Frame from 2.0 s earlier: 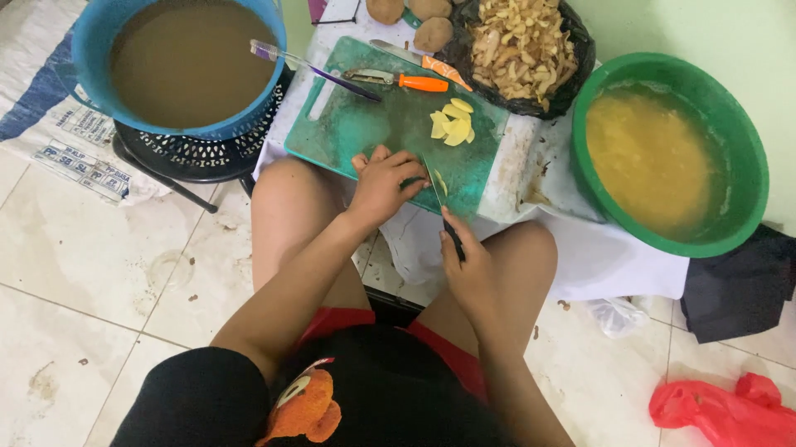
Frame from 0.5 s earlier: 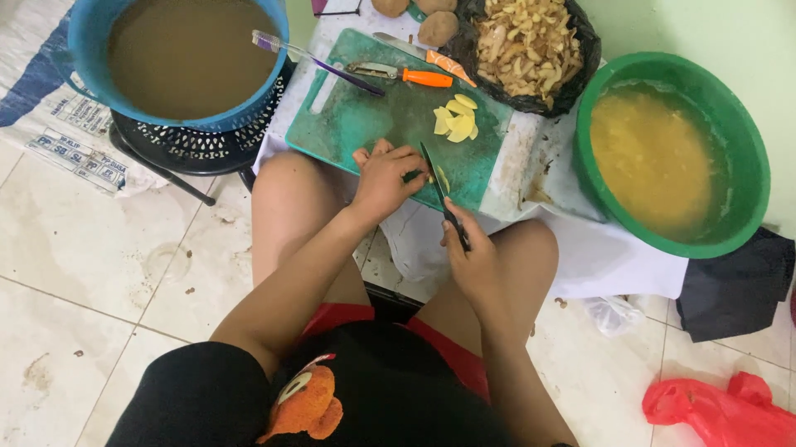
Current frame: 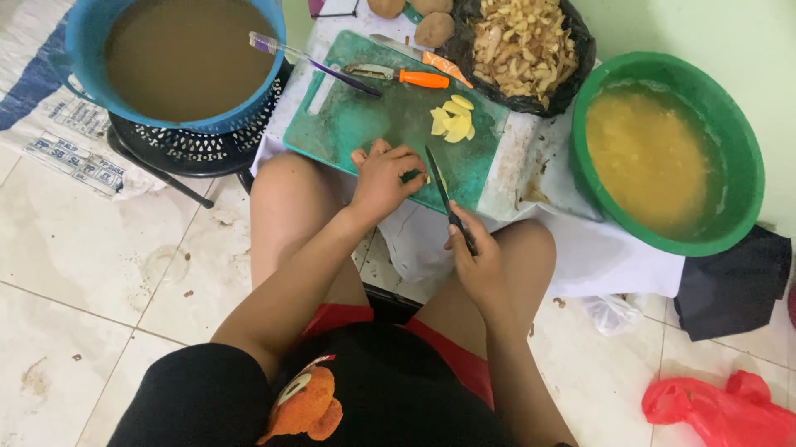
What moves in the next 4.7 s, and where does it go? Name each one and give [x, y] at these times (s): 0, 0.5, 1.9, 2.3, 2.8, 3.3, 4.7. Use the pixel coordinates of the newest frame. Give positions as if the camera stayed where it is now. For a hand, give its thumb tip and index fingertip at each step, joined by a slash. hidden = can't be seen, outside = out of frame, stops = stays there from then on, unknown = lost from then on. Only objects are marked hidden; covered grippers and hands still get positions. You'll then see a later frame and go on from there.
black-handled kitchen knife: [449, 206] [445, 205] [462, 206] [451, 214] [480, 237] [492, 233] [677, 198]
left hand: [427, 174]/[427, 172] [427, 174]/[429, 173] [431, 189]/[440, 176] [439, 225]/[453, 201] [440, 218]/[453, 186] [429, 190]/[431, 178] [463, 134]/[458, 126]
right hand: [456, 228]/[451, 207] [452, 228]/[445, 204] [463, 236]/[459, 209] [454, 245]/[450, 220] [486, 274]/[484, 249] [516, 250]/[506, 234] [674, 216]/[685, 198]

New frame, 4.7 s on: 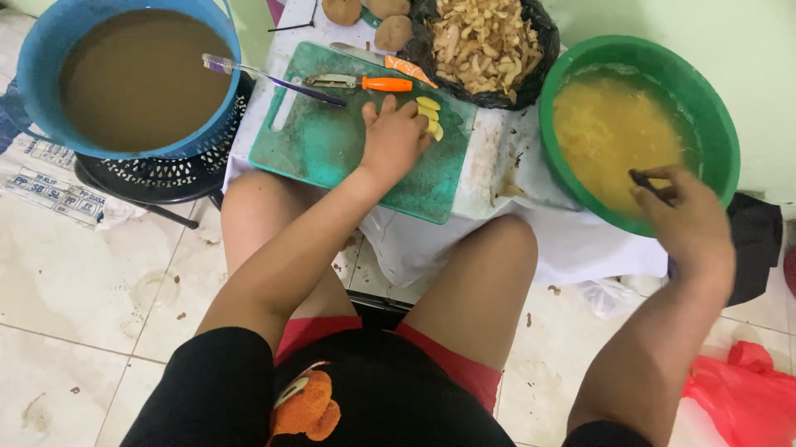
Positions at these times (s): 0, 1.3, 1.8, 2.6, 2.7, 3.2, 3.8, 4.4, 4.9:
black-handled kitchen knife: [638, 178] [412, 206] [400, 194] [407, 205] [405, 205] [399, 196] [405, 207] [397, 203] [409, 214]
stack of yellow potato slices: [425, 129] [387, 175] stops
left hand: [425, 134]/[419, 127] [390, 184]/[385, 171] [388, 183]/[386, 171] [389, 182]/[385, 171] [389, 181]/[385, 171] stops
right hand: [637, 196]/[646, 177] [418, 226]/[415, 204] [405, 223]/[402, 197] [412, 234]/[411, 205] [410, 232]/[408, 204] [403, 222]/[401, 195] [411, 231]/[407, 205] [405, 225]/[399, 198] [415, 240]/[411, 213]

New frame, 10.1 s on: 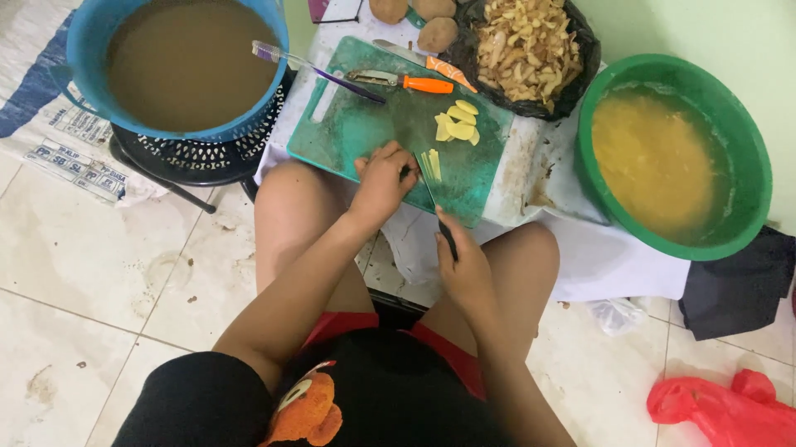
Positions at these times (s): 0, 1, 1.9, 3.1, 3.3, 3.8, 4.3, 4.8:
black-handled kitchen knife: [437, 209] [439, 212] [480, 212] [661, 199] [542, 202] [457, 214] [449, 209] [445, 201]
stack of yellow potato slices: hidden hidden hidden [449, 130] [432, 158] [419, 172] [425, 172] [425, 170]
left hand: [416, 175]/[414, 173] [417, 174]/[415, 174] [428, 169]/[432, 167] [442, 137]/[439, 142] [426, 152]/[426, 152] [412, 183]/[408, 165] [419, 183]/[423, 171] [420, 182]/[422, 173]
right hand: [443, 236]/[439, 209] [447, 236]/[442, 209] [499, 220]/[485, 203] [651, 227]/[658, 196] [550, 225]/[550, 200] [465, 241]/[460, 210] [455, 229]/[452, 197] [451, 224]/[447, 192]

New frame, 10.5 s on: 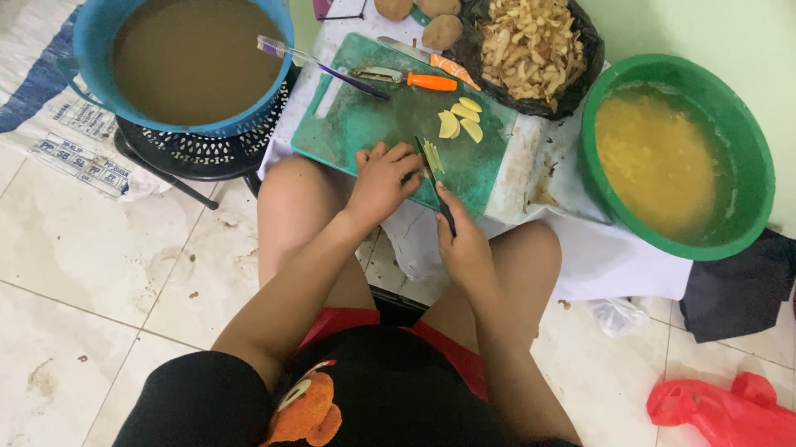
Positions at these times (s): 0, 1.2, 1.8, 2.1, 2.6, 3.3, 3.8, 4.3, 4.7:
black-handled kitchen knife: [437, 189] [435, 185] [442, 203] [434, 189] [445, 206] [438, 199] [479, 206] [472, 210] [598, 176]
stack of yellow potato slices: [430, 159] [431, 158] [433, 159] [433, 160] [433, 160] [432, 160] [428, 161] [437, 159] [600, 102]
left hand: [422, 170]/[418, 172] [421, 166]/[419, 172] [420, 167]/[419, 172] [419, 168]/[418, 171] [420, 167]/[418, 174] [418, 168]/[419, 171] [417, 170]/[425, 155] [419, 171]/[430, 145] [422, 175]/[425, 150]
right hand: [443, 217]/[440, 187] [440, 213]/[438, 182] [449, 228]/[444, 195] [441, 216]/[438, 185] [451, 233]/[446, 202] [445, 226]/[440, 194] [486, 219]/[480, 193] [485, 219]/[474, 196] [611, 195]/[612, 174]

